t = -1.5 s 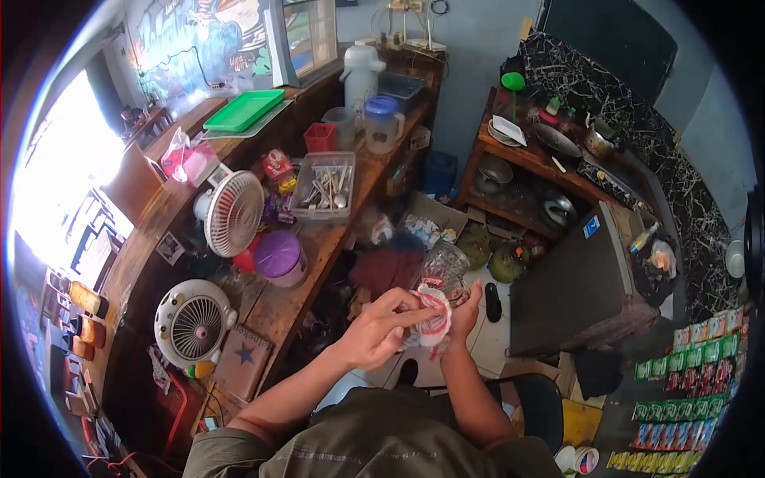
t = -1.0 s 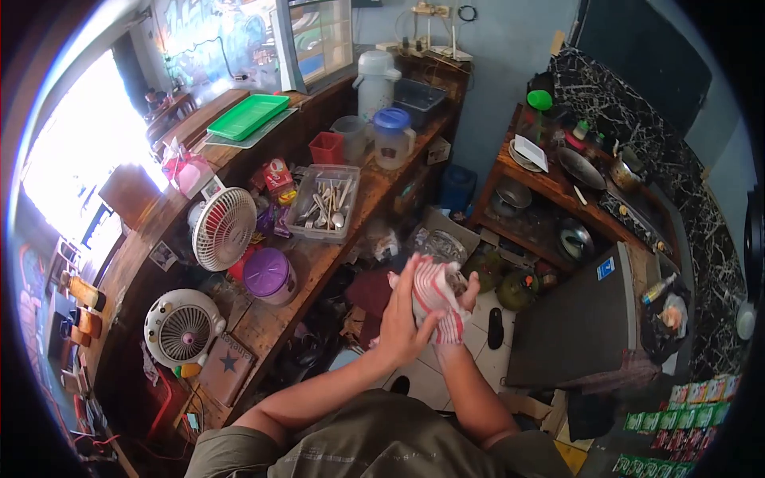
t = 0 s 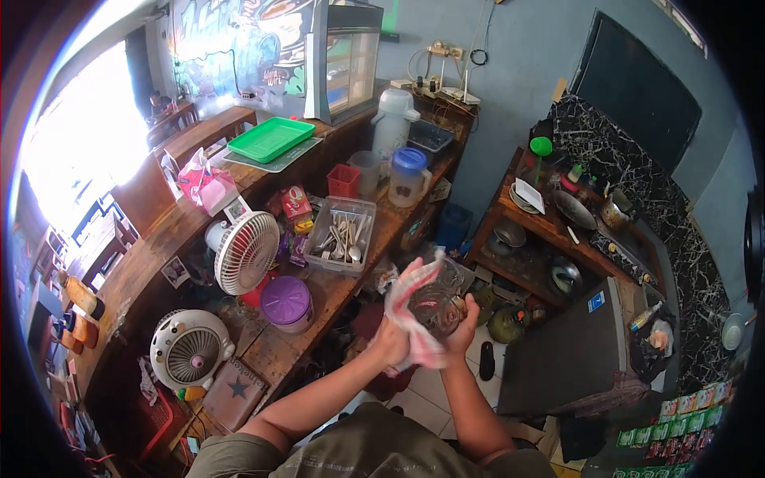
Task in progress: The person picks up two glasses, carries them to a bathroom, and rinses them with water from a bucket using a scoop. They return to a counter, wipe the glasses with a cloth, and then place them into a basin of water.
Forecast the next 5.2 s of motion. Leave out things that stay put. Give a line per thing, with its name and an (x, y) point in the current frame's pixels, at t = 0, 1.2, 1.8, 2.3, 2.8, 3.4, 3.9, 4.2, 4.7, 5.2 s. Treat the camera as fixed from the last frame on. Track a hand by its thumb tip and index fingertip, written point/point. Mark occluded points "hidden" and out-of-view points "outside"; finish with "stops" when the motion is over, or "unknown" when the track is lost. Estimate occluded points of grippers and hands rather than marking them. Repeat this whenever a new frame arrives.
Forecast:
clear glass mug with red logo: (435, 311) (414, 358) (418, 361) (444, 365) (520, 305) (509, 292) (499, 281) (513, 225) (530, 212) (516, 198)
clear patterned glass mug: (449, 278) (401, 314) (427, 315) (449, 316) (520, 279) (512, 261) (505, 247) (506, 203) (512, 202) (505, 182)
red and white checked cloth: (410, 313) (393, 283) (396, 310) (424, 326) (497, 297) (531, 280) (470, 288) (467, 272) (483, 241) (464, 233)
left hand: (419, 309)/(416, 272) (402, 304)/(410, 279) (403, 329)/(404, 320) (435, 328)/(433, 299) (528, 327)/(520, 291) (537, 284)/(540, 264) (476, 273)/(481, 270) (451, 257)/(463, 261) (473, 235)/(475, 234) (457, 234)/(460, 229)
right hand: (469, 295)/(456, 300) (439, 303)/(432, 312) (442, 313)/(429, 324) (484, 314)/(477, 340) (540, 295)/(525, 291) (534, 272)/(522, 274) (528, 251)/(526, 269) (520, 195)/(522, 211) (496, 191)/(505, 191) (510, 171)/(517, 185)

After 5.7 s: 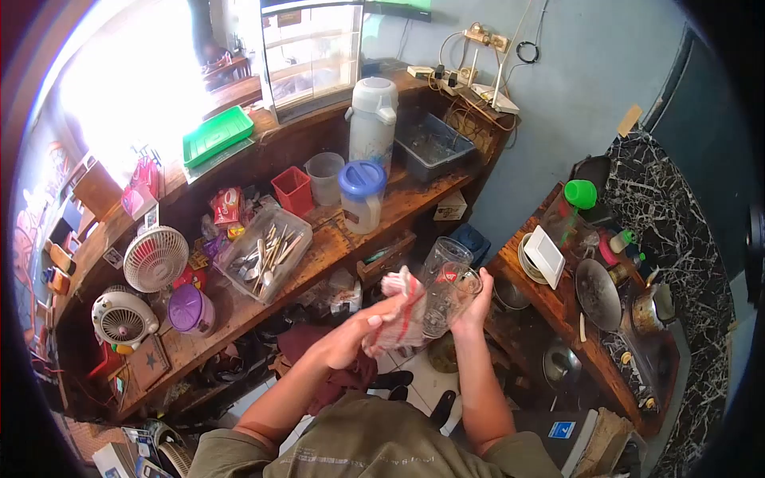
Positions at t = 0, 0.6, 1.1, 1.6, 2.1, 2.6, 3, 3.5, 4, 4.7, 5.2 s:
clear glass mug with red logo: (448, 296) (400, 313) (389, 349) (383, 353) (395, 356) (448, 338) (509, 304) (496, 259) (460, 258) (480, 284) (470, 293)
clear patterned glass mug: (445, 261) (396, 276) (367, 303) (357, 304) (375, 306) (436, 283) (479, 266) (478, 232) (457, 224) (461, 237) (448, 252)
red and white checked cloth: (398, 314) (363, 289) (341, 289) (316, 321) (337, 329) (418, 320) (462, 287) (442, 283) (451, 257) (427, 256) (462, 239)
left hand: (380, 316)/(410, 298) (340, 290)/(367, 266) (373, 292)/(385, 264) (333, 279)/(366, 277) (364, 299)/(363, 282) (429, 309)/(427, 302) (462, 291)/(469, 262) (479, 318)/(484, 305) (497, 257)/(472, 221) (454, 259)/(445, 251) (488, 275)/(479, 240)
right hand: (488, 268)/(463, 267) (427, 287)/(408, 288) (413, 294)/(396, 314) (412, 288)/(385, 306) (420, 290)/(412, 331) (461, 278)/(451, 301) (508, 260)/(494, 265) (516, 249)/(487, 235) (487, 238)/(466, 254) (495, 238)/(479, 235) (462, 252)/(450, 250)

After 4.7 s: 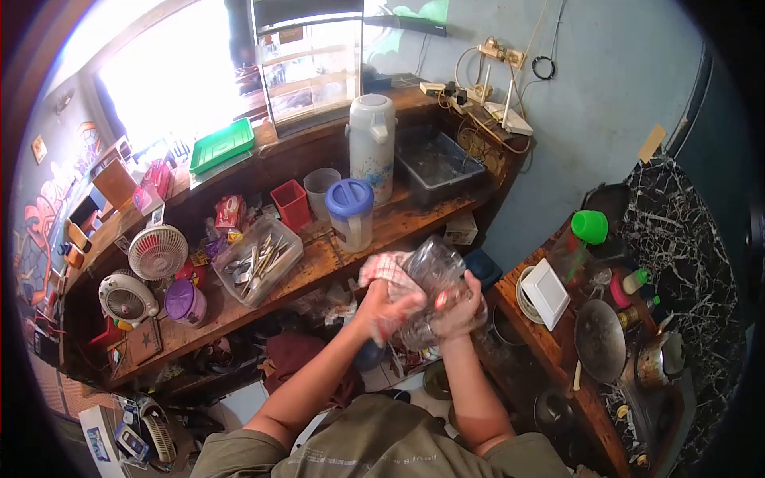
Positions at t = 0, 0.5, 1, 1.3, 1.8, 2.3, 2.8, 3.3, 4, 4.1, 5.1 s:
clear glass mug with red logo: (445, 320) (431, 329) (417, 338) (431, 302) (382, 282) (361, 345) (365, 298) (442, 215) (432, 155) (430, 156) (418, 164)
clear patterned glass mug: (430, 268) (411, 283) (389, 299) (411, 259) (361, 315) (384, 304) (390, 259) (469, 212) (482, 171) (478, 168) (438, 164)
red and white checked cloth: (388, 284) (412, 273) (366, 287) (356, 286) (379, 373) (303, 358) (304, 334) (366, 239) (414, 170) (412, 172) (408, 187)
left hand: (415, 292)/(412, 281) (438, 315)/(431, 276) (363, 267)/(385, 269) (379, 312)/(385, 322) (366, 370)/(383, 350) (305, 356)/(313, 332) (354, 327)/(347, 276) (446, 228)/(439, 201) (433, 163)/(435, 146) (431, 163)/(433, 148) (415, 173)/(420, 155)
right hand: (469, 273)/(450, 267) (437, 283)/(427, 279) (420, 288)/(407, 273) (447, 274)/(430, 267) (432, 302)/(414, 294) (416, 327)/(403, 330) (414, 279)/(403, 295) (491, 221)/(482, 236) (501, 168)/(499, 181) (494, 164)/(493, 177) (448, 160)/(450, 171)

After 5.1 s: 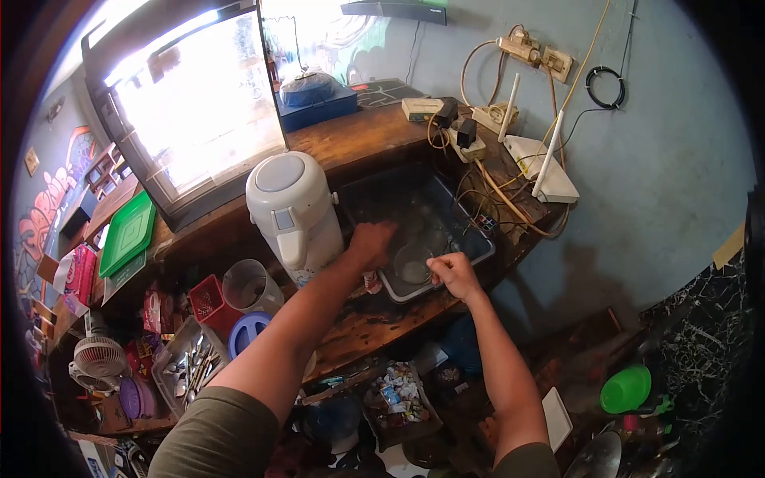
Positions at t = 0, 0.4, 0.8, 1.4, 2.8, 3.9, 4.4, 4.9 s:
red and white checked cloth: (372, 282) (369, 279) (389, 318) (296, 443) outside (133, 427) (137, 402) (137, 402)
left hand: (384, 258)/(394, 227) (381, 256)/(396, 227) (390, 283)/(400, 252) (270, 461)/(262, 442) outside (102, 416)/(101, 411) (112, 423)/(104, 410) (135, 468)/(135, 462)
right hand: (431, 259)/(434, 276) (416, 266)/(424, 279) (414, 269)/(425, 274) (286, 451)/(282, 431) outside (122, 421)/(125, 416) (142, 423)/(139, 409) outside

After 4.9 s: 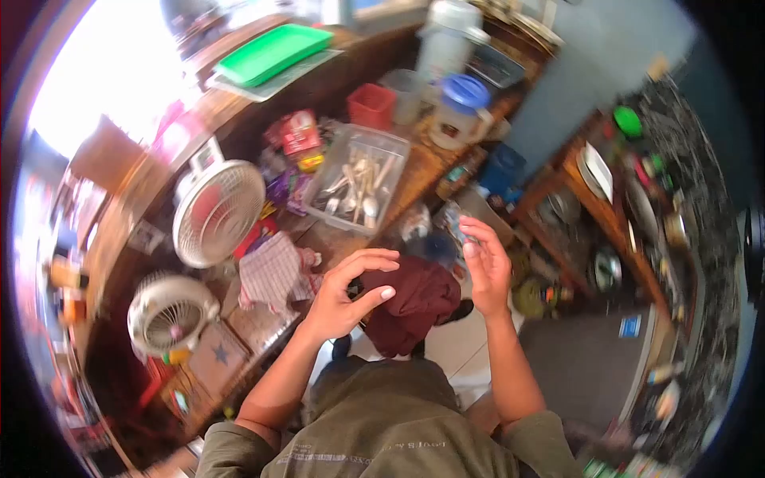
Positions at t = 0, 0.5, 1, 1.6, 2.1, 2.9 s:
left hand: (391, 294)/(393, 272) (476, 417)/(490, 411) outside outside outside outside
right hand: (467, 248)/(465, 231) (479, 448)/(487, 440) outside outside outside outside

